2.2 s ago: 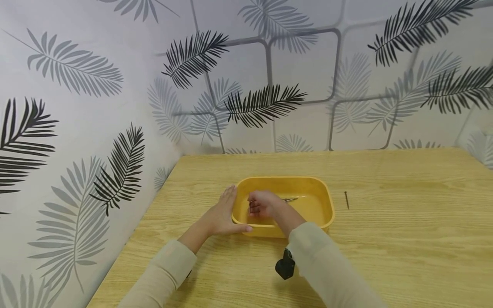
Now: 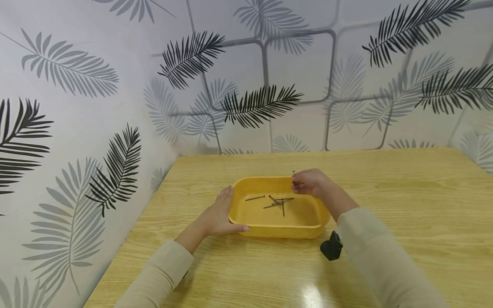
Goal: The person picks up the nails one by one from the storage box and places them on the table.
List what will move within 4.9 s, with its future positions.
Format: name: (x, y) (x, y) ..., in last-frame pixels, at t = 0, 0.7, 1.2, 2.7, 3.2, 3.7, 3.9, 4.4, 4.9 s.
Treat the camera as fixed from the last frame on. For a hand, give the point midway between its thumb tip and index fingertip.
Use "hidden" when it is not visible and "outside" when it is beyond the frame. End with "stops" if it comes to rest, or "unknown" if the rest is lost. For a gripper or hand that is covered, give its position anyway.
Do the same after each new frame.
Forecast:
dark metal nail: (293, 181) (311, 175) (328, 174) hidden (359, 197) (362, 202) stops
right hand: (290, 176) (307, 170) (319, 171) unknown

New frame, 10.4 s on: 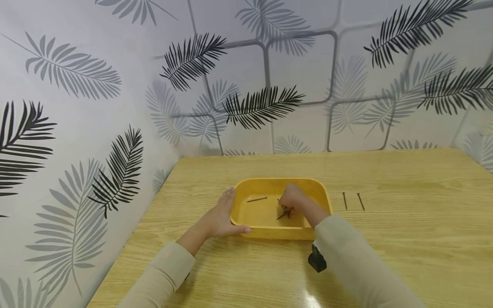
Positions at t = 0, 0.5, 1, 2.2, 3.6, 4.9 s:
dark metal nail: (280, 204) (277, 203) (276, 202) (296, 193) (324, 176) hidden
right hand: (280, 200) (277, 200) (273, 200) (291, 187) (316, 171) unknown

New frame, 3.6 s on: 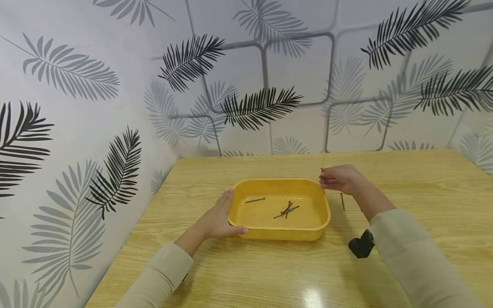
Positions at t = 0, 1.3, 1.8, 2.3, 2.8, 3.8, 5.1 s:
dark metal nail: (322, 177) hidden hidden (377, 203) stops

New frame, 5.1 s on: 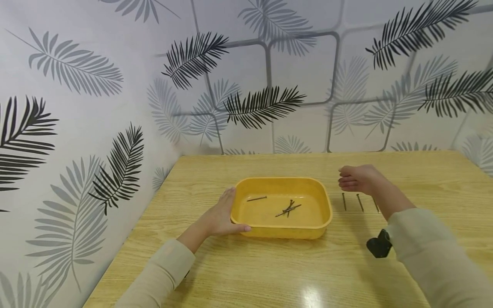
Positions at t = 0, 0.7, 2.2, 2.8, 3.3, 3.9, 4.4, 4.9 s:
dark metal nail: hidden hidden hidden (289, 211) (289, 211) (292, 201) (294, 200) (296, 195)
right hand: (333, 170) (309, 170) (288, 204) (286, 209) (287, 208) (288, 198) (289, 195) (291, 191)

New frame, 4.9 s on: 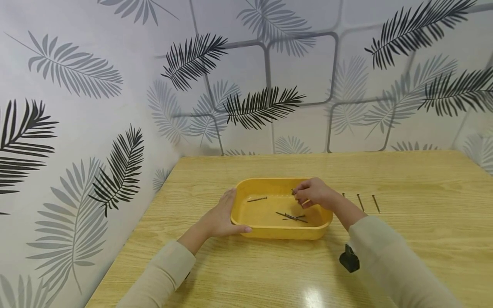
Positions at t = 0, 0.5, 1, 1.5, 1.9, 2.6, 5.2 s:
dark metal nail: (296, 195) (298, 190) (306, 184) (318, 179) (330, 178) (350, 181) (393, 205)
right hand: (291, 191) (293, 187) (300, 182) (311, 177) (322, 175) (340, 177) (383, 200)

